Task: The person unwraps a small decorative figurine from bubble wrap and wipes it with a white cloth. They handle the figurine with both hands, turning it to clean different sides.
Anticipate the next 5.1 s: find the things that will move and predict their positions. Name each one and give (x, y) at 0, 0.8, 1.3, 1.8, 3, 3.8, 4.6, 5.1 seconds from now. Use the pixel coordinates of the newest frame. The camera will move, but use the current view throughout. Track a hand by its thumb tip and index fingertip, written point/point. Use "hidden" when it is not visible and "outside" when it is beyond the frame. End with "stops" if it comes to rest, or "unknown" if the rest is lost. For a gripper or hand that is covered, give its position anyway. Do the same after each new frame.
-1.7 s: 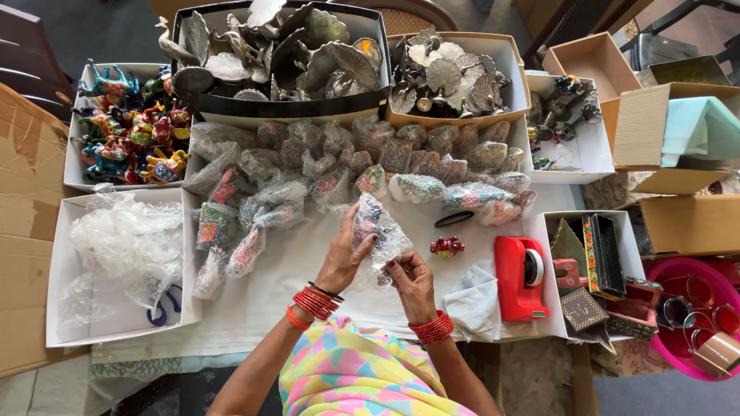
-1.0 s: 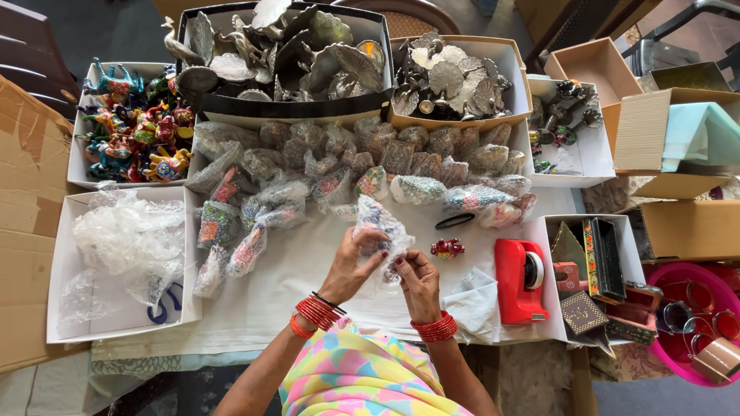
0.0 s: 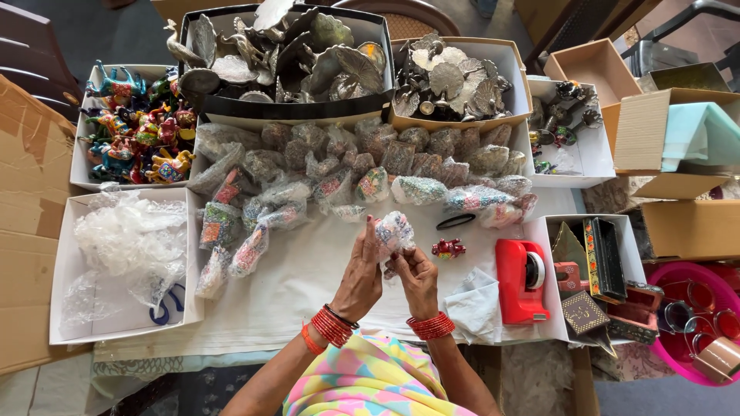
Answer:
bubble-wrapped blue and pink figurine: (392, 236) (380, 234) (384, 234) (384, 238) (394, 241) (389, 248) (378, 269) (375, 264)
left hand: (373, 266)/(369, 220) (377, 258)/(375, 219) (383, 254)/(385, 224) (368, 260)/(367, 221) (380, 273)/(376, 226) (350, 237)/(336, 202) (360, 230)/(359, 216) (371, 254)/(365, 263)
right hand: (397, 256)/(392, 252) (391, 260)/(390, 249) (396, 259)/(394, 255) (401, 264)/(389, 253) (384, 265)/(404, 255) (407, 257)/(408, 253) (391, 268)/(382, 269) (391, 266)/(381, 272)

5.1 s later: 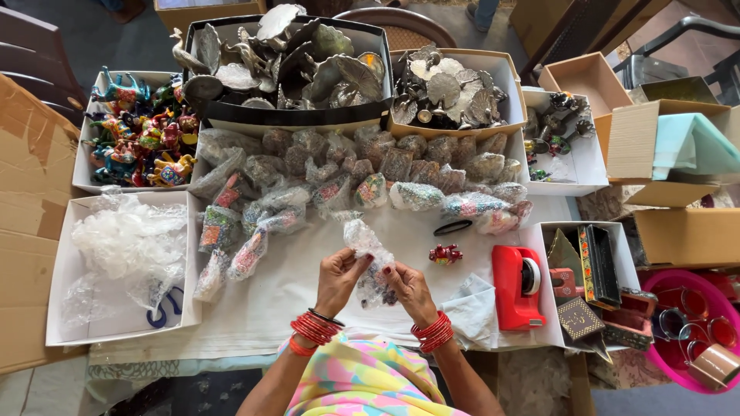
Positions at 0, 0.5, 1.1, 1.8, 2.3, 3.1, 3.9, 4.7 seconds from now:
bubble-wrapped blue and pink figurine: (372, 268) (375, 278) (390, 272) (381, 285) (362, 282) (375, 281) (353, 280) (380, 283)
left hand: (369, 258)/(362, 267) (359, 261)/(370, 246) (394, 292)/(379, 254) (381, 307)/(386, 261) (365, 297)/(377, 271) (381, 299)/(369, 255) (353, 280)/(353, 265) (370, 305)/(389, 289)
right hand: (388, 269)/(379, 276) (383, 270)/(374, 277) (387, 272)/(380, 281) (407, 260)/(383, 253) (389, 290)/(388, 258) (383, 303)/(380, 269) (564, 320)/(564, 318) (544, 320)/(542, 315)

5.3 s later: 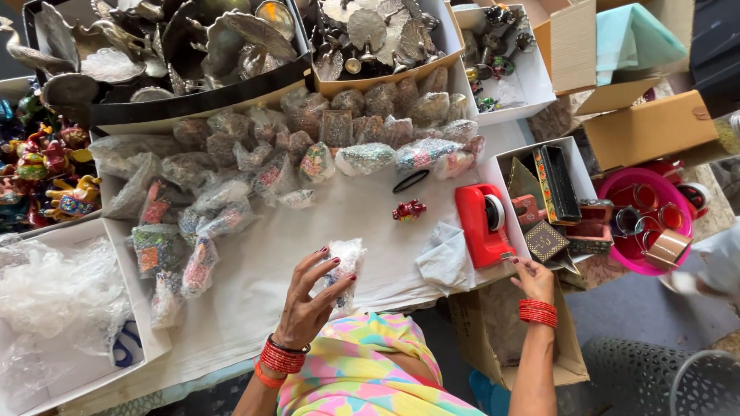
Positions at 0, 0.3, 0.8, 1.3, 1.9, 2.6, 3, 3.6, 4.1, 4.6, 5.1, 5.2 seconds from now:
bubble-wrapped blue and pink figurine: (341, 268) (347, 273) (349, 276) (352, 278) (359, 268) (357, 269) (358, 270) (361, 274) (356, 270) (351, 260) stops
left hand: (331, 294)/(352, 279) (336, 297)/(357, 281) (339, 301)/(357, 286) (356, 302)/(367, 296) (360, 293)/(373, 286) (363, 300)/(369, 292) (364, 302)/(370, 293) (368, 314)/(372, 309) (361, 308)/(367, 299) (349, 291)/(350, 287) (352, 271)/(340, 248) (349, 271)/(332, 239)
right hand: (516, 259)/(512, 257) (510, 261)/(506, 261) (507, 262)/(505, 261) (505, 264)/(505, 262) (475, 265)/(470, 262) (385, 268)/(375, 266) (380, 275)/(369, 260) (384, 275)/(367, 252) (376, 272)/(377, 240) (365, 266)/(382, 226) (355, 284)/(355, 234) (356, 277)/(357, 232)

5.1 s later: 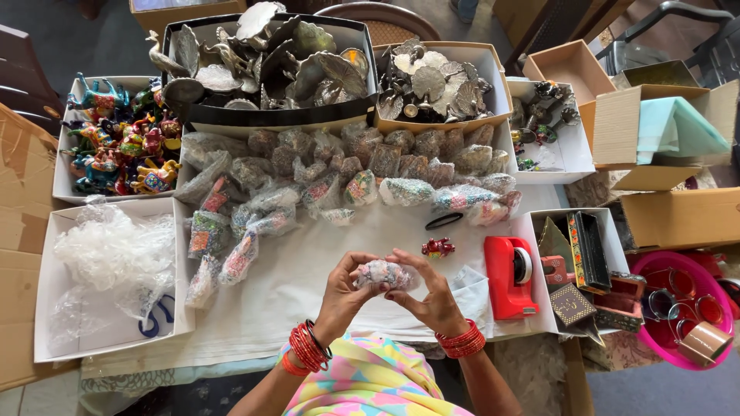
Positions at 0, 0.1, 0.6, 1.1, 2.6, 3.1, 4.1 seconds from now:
bubble-wrapped blue and pink figurine: (385, 276) (384, 275) (387, 276) (382, 275) (351, 285) (313, 235) (302, 229)
left hand: (386, 286)/(379, 263) (384, 285)/(374, 253) (354, 273)/(361, 259) (381, 293)/(379, 273) (358, 307)/(337, 280) (320, 246)/(302, 232) (308, 245)/(284, 222)
right hand: (387, 299)/(397, 251) (389, 294)/(398, 252) (406, 274)/(394, 257) (410, 271)/(396, 257) (367, 286)/(364, 274) (391, 285)/(392, 270) (392, 303)/(396, 281)

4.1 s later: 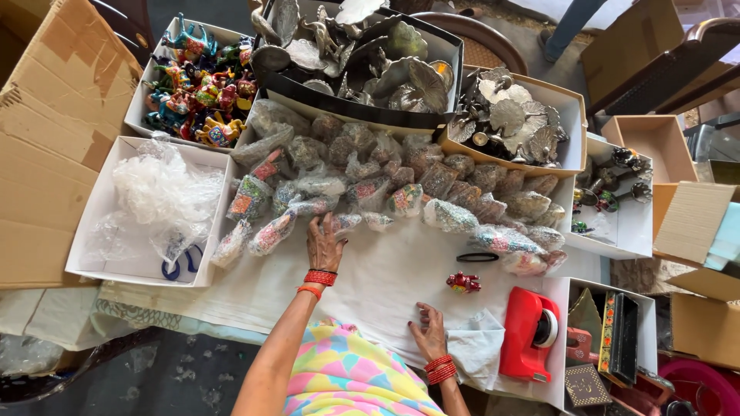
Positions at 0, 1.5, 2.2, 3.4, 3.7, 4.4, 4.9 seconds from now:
bubble-wrapped blue and pink figurine: (343, 224) (368, 243) (418, 224) (427, 235) (433, 234) (424, 224) (416, 227)
left hand: (344, 240)/(328, 212) (360, 257)/(358, 233) (419, 236)/(412, 220) (423, 226)/(435, 227) (418, 229)/(432, 225) (400, 231)/(417, 211) (379, 227)/(390, 209)
right hand: (409, 323)/(418, 302) (453, 306)/(480, 297) (453, 304)/(473, 292) stops

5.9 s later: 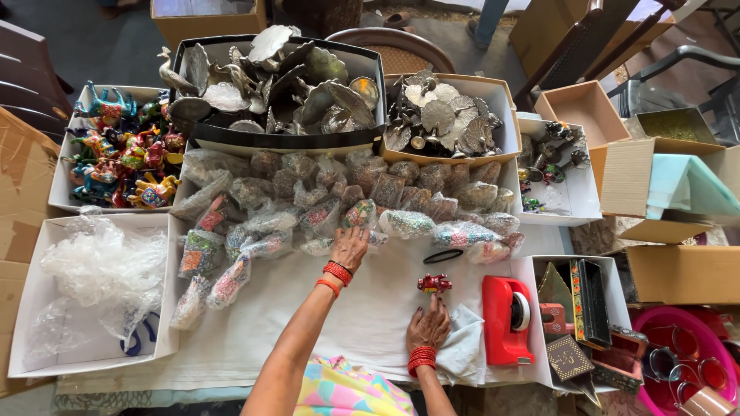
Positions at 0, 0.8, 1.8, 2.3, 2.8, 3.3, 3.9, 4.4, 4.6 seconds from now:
bubble-wrapped blue and pink figurine: (370, 239) (361, 240) (351, 246) stops
white cloth: (464, 344) (464, 344) (477, 307) (421, 294) (344, 323) (417, 288) (346, 281) (372, 266) (339, 307)
red painted elephant figurine: (434, 284) (434, 284) (434, 284) (404, 283) (374, 282) (335, 292) (357, 298) (375, 302) hidden
left hand: (356, 244)/(364, 228) (363, 267)/(364, 242) (327, 324)/(329, 314) (331, 336)/(332, 329) (349, 278)/(381, 289) (319, 274)/(341, 270) (341, 280)/(357, 265) (363, 287)/(375, 275) (325, 269)/(347, 255)
right hand: (420, 310)/(434, 294) (420, 309)/(437, 291) (491, 327)/(495, 312) (430, 311)/(429, 284) (362, 333)/(351, 319) (433, 305)/(437, 289) (354, 304)/(359, 270) (383, 273)/(385, 246) (346, 331)/(350, 300)

